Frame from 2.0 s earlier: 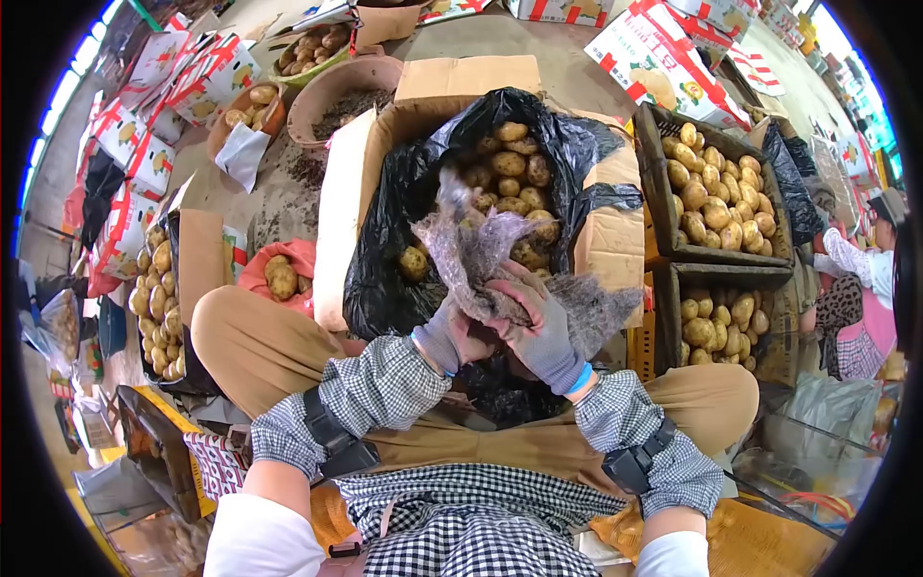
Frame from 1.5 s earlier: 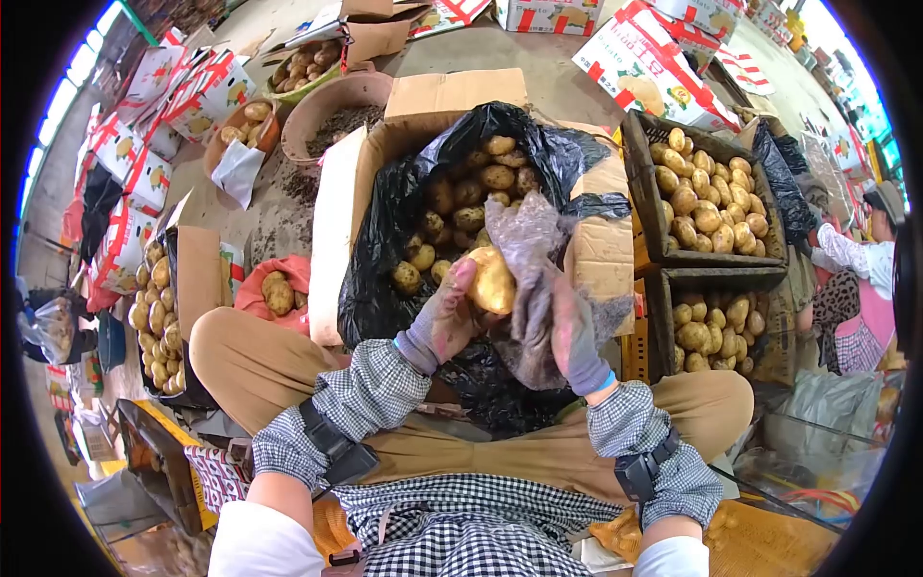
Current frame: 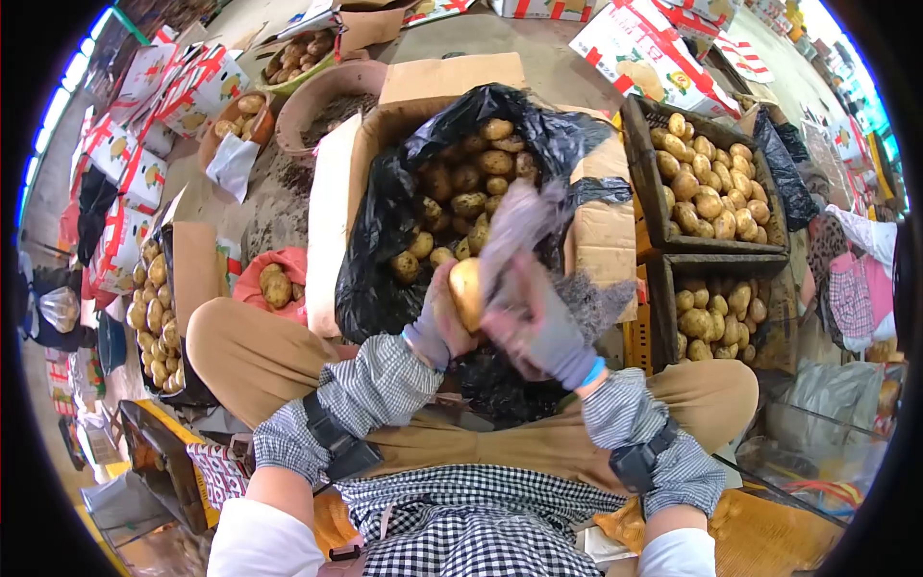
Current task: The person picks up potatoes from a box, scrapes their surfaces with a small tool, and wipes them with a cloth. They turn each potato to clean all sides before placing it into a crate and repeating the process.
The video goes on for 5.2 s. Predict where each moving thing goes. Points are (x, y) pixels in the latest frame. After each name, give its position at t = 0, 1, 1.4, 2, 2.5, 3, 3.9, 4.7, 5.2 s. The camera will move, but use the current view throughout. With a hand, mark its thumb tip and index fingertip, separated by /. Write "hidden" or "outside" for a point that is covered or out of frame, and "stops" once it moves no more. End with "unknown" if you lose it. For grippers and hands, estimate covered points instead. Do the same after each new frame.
gray-purple cleaning cloth: (537, 252) (622, 279) (640, 276) (573, 231) (581, 257) stops
large yellow potato: hidden hidden hidden (485, 218) (430, 248) (401, 204) (478, 271) (476, 258) (487, 274)
small scraping knife: hidden hidden hidden hidden hidden (540, 103) (498, 276) (495, 270) (511, 249)
left hand: (456, 257)/(500, 275) (670, 122)/(661, 128) (499, 233)/(480, 242) (471, 223)/(491, 186) (410, 263)/(435, 205) (380, 219)/(408, 172) (464, 261)/(489, 247) (475, 290)/(476, 227) (491, 307)/(491, 240)
right hand: (497, 307)/(508, 258) (693, 267)/(663, 241) (709, 269)/(689, 242) (572, 294)/(586, 247) (631, 276)/(636, 258) (542, 110)/(553, 109) (521, 302)/(510, 263) (517, 299)/(508, 265) (526, 281)/(522, 250)

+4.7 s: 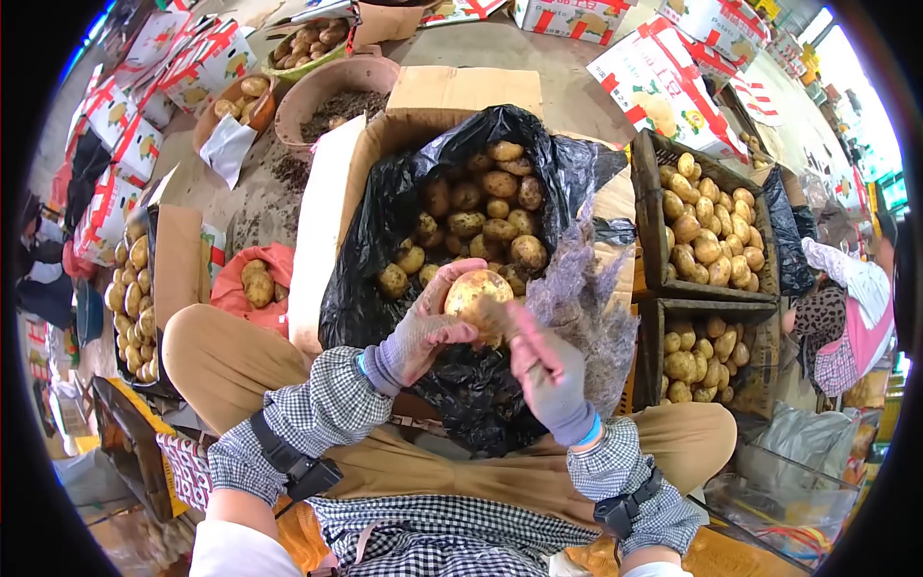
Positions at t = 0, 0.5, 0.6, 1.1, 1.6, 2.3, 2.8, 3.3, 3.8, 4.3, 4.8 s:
large yellow potato: (479, 303) (487, 317) (484, 316) (482, 313) (500, 321) (484, 315) (484, 317) (476, 302) (466, 301) (469, 306) (468, 316)
small scraping knife: (496, 314) (515, 294) (492, 307) (531, 284) (529, 283) (514, 314) (524, 299) (499, 318) (473, 336) (487, 318) (487, 313)
left hand: (475, 339)/(481, 267) (487, 352)/(495, 281) (488, 352)/(494, 281) (490, 350)/(487, 281) (512, 369)/(508, 287) (500, 357)/(489, 275) (497, 350)/(490, 281) (435, 277)/(476, 285) (435, 271)/(475, 283) (437, 278)/(473, 290) (454, 284)/(490, 299)
right hand: (515, 347)/(510, 311) (527, 329)/(526, 295) (513, 337)/(511, 302) (543, 324)/(537, 291) (548, 322)/(544, 289) (533, 350)/(529, 311) (543, 332)/(536, 296) (506, 354)/(489, 327) (500, 365)/(497, 324) (504, 347)/(495, 315) (506, 343)/(502, 306)

